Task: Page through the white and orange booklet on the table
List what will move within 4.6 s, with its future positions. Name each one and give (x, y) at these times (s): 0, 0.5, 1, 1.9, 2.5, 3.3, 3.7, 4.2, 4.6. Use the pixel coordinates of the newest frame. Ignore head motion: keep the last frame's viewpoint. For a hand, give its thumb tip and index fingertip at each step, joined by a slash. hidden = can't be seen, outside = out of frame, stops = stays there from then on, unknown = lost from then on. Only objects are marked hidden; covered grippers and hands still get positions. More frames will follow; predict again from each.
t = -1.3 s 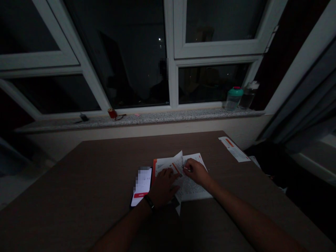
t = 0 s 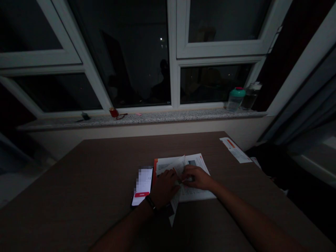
folded triangular printed paper sheet: (174, 186) (174, 187) (173, 187) (173, 187) (168, 193) (168, 193) (168, 193) (163, 193) (163, 194)
right hand: (185, 184)/(183, 182) (185, 177)/(186, 176) (186, 175)/(190, 175) (189, 170)/(192, 170) (187, 177)/(190, 176) (189, 176)/(193, 175) (189, 169)/(193, 169) (188, 176)/(192, 176) (188, 172)/(192, 172)

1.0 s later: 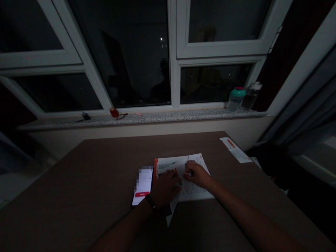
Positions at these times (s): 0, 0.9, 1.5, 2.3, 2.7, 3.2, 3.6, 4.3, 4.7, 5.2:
folded triangular printed paper sheet: (173, 187) (173, 187) (168, 193) (168, 193) (168, 193) (163, 193) (164, 194) (162, 195) stops
right hand: (187, 175)/(190, 175) (189, 170)/(192, 170) (187, 177)/(190, 176) (189, 176)/(193, 175) (189, 169)/(193, 169) (188, 176)/(192, 176) (188, 171)/(192, 172) (188, 174)/(192, 174) (190, 167)/(194, 169) (192, 164)/(195, 166)

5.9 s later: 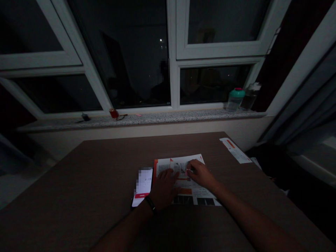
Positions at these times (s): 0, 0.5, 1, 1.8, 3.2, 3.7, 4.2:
folded triangular printed paper sheet: (184, 188) (183, 184) (185, 181) (183, 179) (183, 179) (182, 179) (185, 177)
left hand: (179, 188)/(180, 174) (178, 185)/(178, 172) (181, 193)/(179, 172) (175, 185)/(175, 173) (174, 184)/(173, 174) (172, 184)/(173, 174) (177, 187)/(180, 180)
right hand: (190, 172)/(189, 171) (190, 167)/(190, 167) (185, 176)/(180, 171) (187, 181)/(179, 174) (185, 185)/(180, 176) (185, 182)/(180, 177) (185, 178)/(180, 172)

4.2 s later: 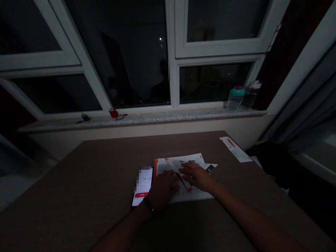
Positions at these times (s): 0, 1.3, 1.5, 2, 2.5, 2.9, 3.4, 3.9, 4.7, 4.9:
left hand: (177, 186)/(180, 179) (176, 187)/(180, 179) (176, 188)/(180, 180) (175, 188)/(180, 180) (176, 183)/(179, 173) (175, 181)/(176, 171) (175, 180)/(174, 169) (172, 180)/(170, 169) (176, 182)/(175, 169) (176, 182)/(175, 170)
right hand: (185, 177)/(180, 171) (186, 184)/(180, 174) (185, 184)/(179, 175) (185, 185)/(179, 175) (186, 187)/(179, 177) (186, 189)/(179, 179) (185, 189)/(178, 178) (186, 189)/(179, 178) (185, 188)/(179, 178) (186, 183)/(179, 175)

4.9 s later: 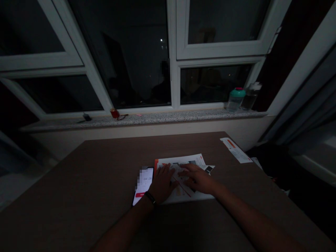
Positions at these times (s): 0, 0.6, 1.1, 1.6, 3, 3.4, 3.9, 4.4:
folded triangular printed paper sheet: (182, 178) (184, 179) (185, 179) (186, 179) (181, 180) (180, 175) (179, 175) (175, 171)
left hand: (177, 182)/(175, 170) (179, 182)/(176, 171) (178, 182)/(177, 169) (178, 182)/(177, 169) (177, 182)/(175, 168) (172, 176)/(177, 169) (179, 182)/(175, 167) (171, 175)/(175, 169)
right hand: (186, 183)/(179, 176) (187, 176)/(183, 174) (178, 171)/(176, 173) (174, 167)/(171, 167) (187, 168)/(187, 169) (187, 171)/(189, 172) (192, 176)/(195, 176) (186, 174)/(191, 175)

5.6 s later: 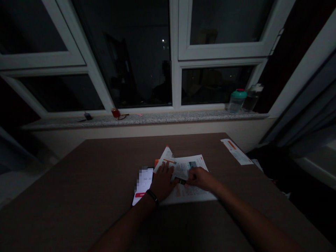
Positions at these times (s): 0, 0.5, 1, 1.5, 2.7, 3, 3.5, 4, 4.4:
folded triangular printed paper sheet: (171, 169) (172, 169) (172, 169) (172, 170) (172, 169) (174, 170) (175, 173) (175, 173) (176, 178)
left hand: (177, 180)/(174, 168) (176, 180)/(175, 168) (175, 181)/(177, 170) (174, 183)/(178, 171) (180, 188)/(178, 171) (180, 190)/(180, 172) (179, 188)/(180, 174) (179, 188)/(180, 173) (178, 185)/(182, 175)
right hand: (188, 185)/(194, 182) (189, 182)/(194, 183) (186, 179)/(186, 178) (184, 180)/(187, 180) (185, 191)/(188, 186) (183, 180)/(190, 178) (185, 177)/(188, 176) (185, 178)/(187, 177) (185, 183)/(186, 180)

